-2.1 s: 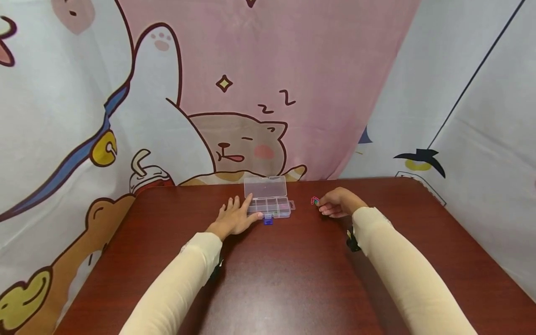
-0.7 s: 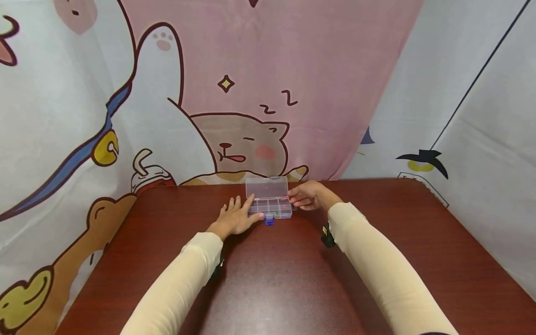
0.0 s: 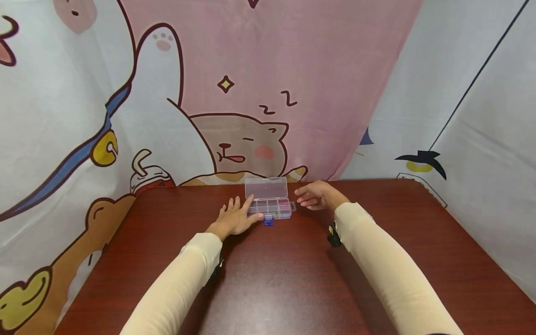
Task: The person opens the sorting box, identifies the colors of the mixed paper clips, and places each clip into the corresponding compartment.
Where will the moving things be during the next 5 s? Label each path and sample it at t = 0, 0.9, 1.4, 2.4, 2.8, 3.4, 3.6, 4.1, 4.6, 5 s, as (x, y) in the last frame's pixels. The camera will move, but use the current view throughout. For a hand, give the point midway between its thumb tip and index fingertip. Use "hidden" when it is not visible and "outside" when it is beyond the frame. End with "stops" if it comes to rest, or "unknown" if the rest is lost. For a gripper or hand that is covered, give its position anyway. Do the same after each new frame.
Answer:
blue paper clip: hidden hidden hidden hidden (321, 205) (316, 197) (307, 196) (292, 199) (286, 209) (284, 214)
right hand: (302, 193) (326, 199) (328, 204) (328, 206) (328, 204) (323, 201) (314, 199) (298, 203) (294, 205) (298, 202)

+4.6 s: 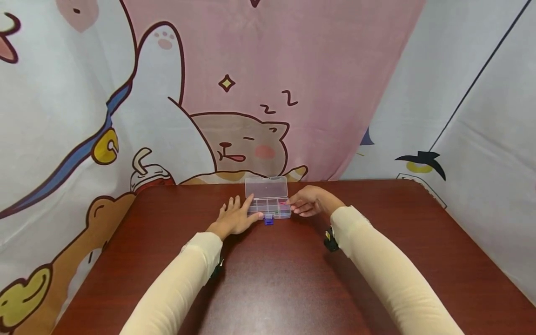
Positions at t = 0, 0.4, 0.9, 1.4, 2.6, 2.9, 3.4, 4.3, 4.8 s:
blue paper clip: hidden hidden hidden hidden hidden hidden (322, 203) (294, 198) (287, 207)
right hand: (294, 204) (298, 202) (313, 199) (327, 203) (330, 207) (330, 207) (328, 205) (301, 201) (294, 203)

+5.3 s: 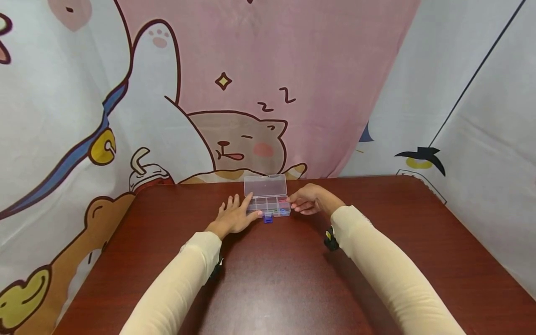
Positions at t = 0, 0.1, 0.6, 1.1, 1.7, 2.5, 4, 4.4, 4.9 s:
green paper clip: (321, 207) (321, 207) (321, 207) (321, 207) (321, 207) (323, 207) (278, 206) (275, 213) (275, 213)
right hand: (294, 202) (295, 202) (300, 199) (313, 199) (328, 206) (328, 205) (283, 203) stops

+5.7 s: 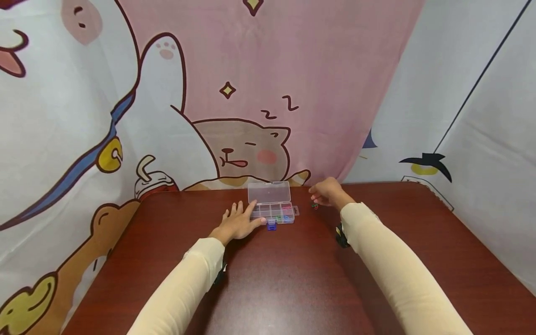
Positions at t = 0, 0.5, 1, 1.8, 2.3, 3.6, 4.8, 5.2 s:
red paper clip: hidden hidden (321, 205) (321, 203) (317, 195) (288, 198) (286, 209) hidden
right hand: (316, 193) (330, 204) (330, 207) (330, 207) (327, 199) (295, 199) (308, 198) (319, 201)

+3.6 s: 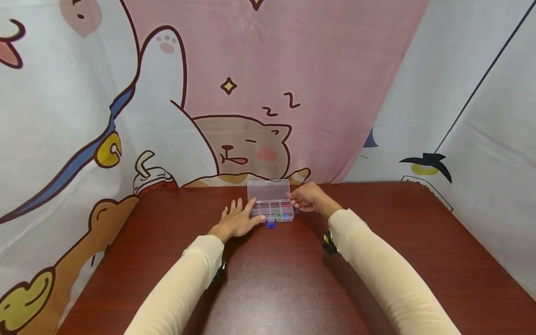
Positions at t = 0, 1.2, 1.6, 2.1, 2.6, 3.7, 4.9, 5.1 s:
green paper clip: (314, 204) (314, 204) (314, 204) (314, 204) (315, 206) (318, 207) (294, 204) (288, 204)
right hand: (295, 198) (308, 197) (318, 200) (321, 203) (322, 208) (326, 207) (298, 199) (292, 201)

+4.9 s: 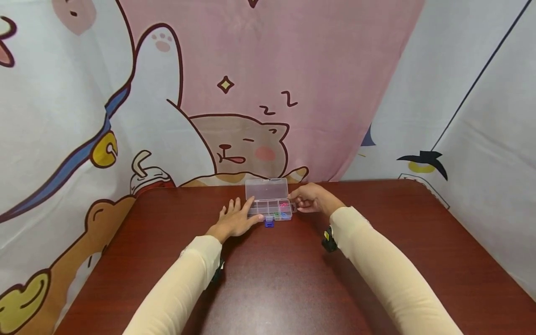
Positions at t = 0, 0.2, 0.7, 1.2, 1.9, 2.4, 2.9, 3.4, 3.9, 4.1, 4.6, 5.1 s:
green paper clip: (292, 203) (286, 202) (277, 207) (275, 213) (275, 214) hidden hidden hidden hidden hidden hidden hidden
red paper clip: hidden hidden hidden hidden hidden hidden (317, 205) (317, 206) (315, 204) (316, 203) (315, 200) (298, 195)
right hand: (296, 198) (290, 200) (282, 203) (283, 204) (298, 199) (318, 198) (326, 203) (324, 204) (325, 207) (325, 208) (324, 206) (306, 200)

